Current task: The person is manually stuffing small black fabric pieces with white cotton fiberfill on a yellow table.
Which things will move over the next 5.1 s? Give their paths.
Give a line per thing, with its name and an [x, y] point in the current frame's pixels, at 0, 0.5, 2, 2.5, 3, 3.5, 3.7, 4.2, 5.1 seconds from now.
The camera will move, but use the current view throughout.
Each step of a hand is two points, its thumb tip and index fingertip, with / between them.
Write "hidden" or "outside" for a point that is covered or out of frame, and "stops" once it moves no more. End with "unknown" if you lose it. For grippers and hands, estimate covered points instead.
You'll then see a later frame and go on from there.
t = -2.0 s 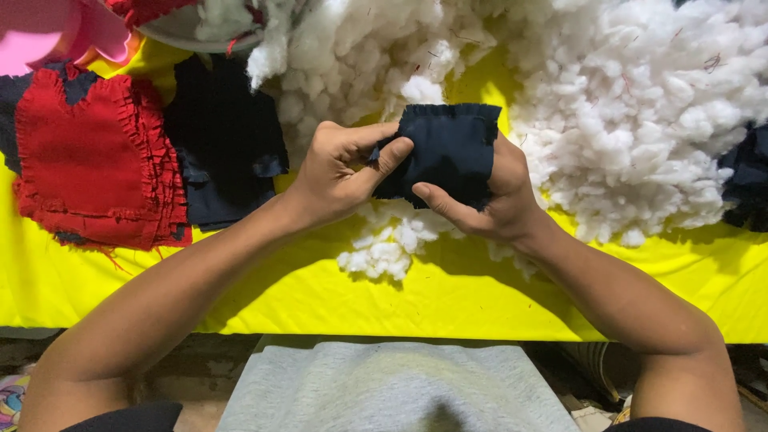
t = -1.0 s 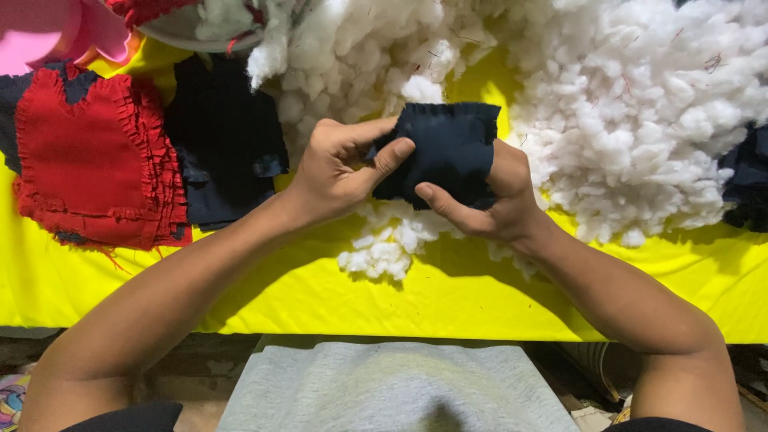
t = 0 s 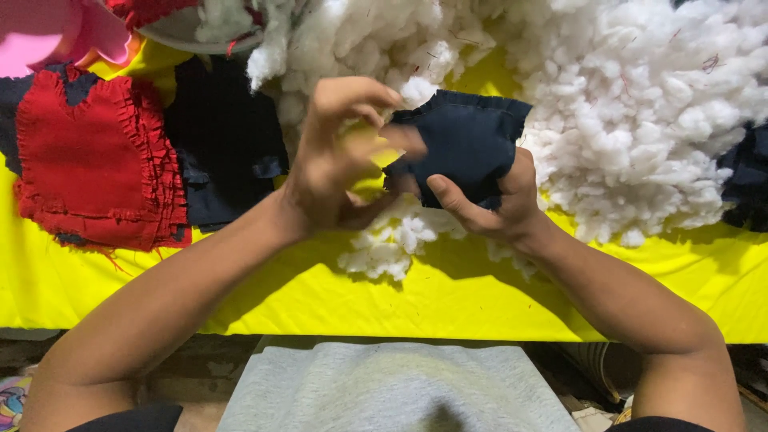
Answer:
black fabric pouch with fringed edges: [461, 146] [450, 161] [427, 152] [429, 156] [425, 98] [418, 112] [415, 132] [393, 98] [378, 68]
left hand: [410, 174]/[409, 148] [402, 155]/[411, 113] [400, 153]/[411, 167] [413, 156]/[423, 140] [372, 144]/[411, 115] [429, 171]/[378, 52] [416, 155]/[400, 122] [391, 112]/[370, 101] [423, 157]/[395, 59]
right hand: [436, 180]/[466, 176] [465, 220]/[462, 153] [443, 186]/[450, 189] [437, 191]/[441, 174] [497, 135]/[509, 111] [442, 161]/[466, 130] [486, 131]/[517, 106] [444, 137]/[443, 116] [467, 143]/[468, 139]

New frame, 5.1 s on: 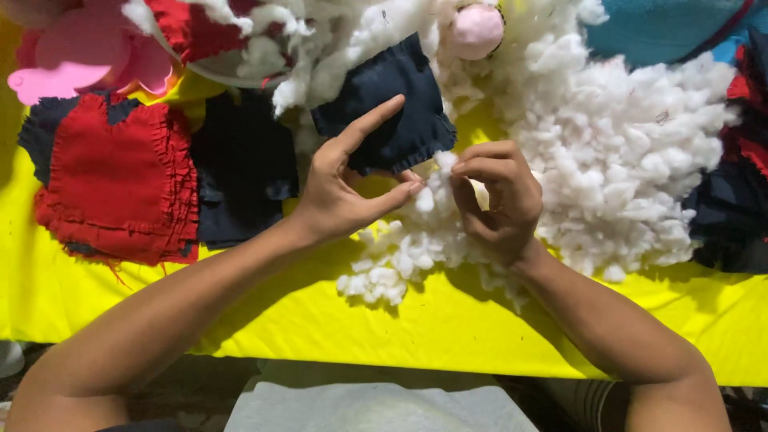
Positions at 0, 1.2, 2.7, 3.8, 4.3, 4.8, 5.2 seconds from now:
black fabric pouch with fringed edges: [384, 108] [386, 108] [397, 146] [412, 158] [409, 165] [430, 209] [418, 184]
left hand: [420, 184]/[399, 101] [415, 181]/[396, 104] [420, 184]/[413, 157] [434, 195]/[420, 178] [417, 187]/[409, 190] [437, 224]/[424, 215] [424, 194]/[404, 131]
right hand: [458, 174]/[459, 170] [463, 171]/[465, 168] [470, 179]/[480, 170] [436, 198]/[456, 179] [439, 198]/[462, 174] [428, 199]/[443, 192] [444, 183]/[464, 201]

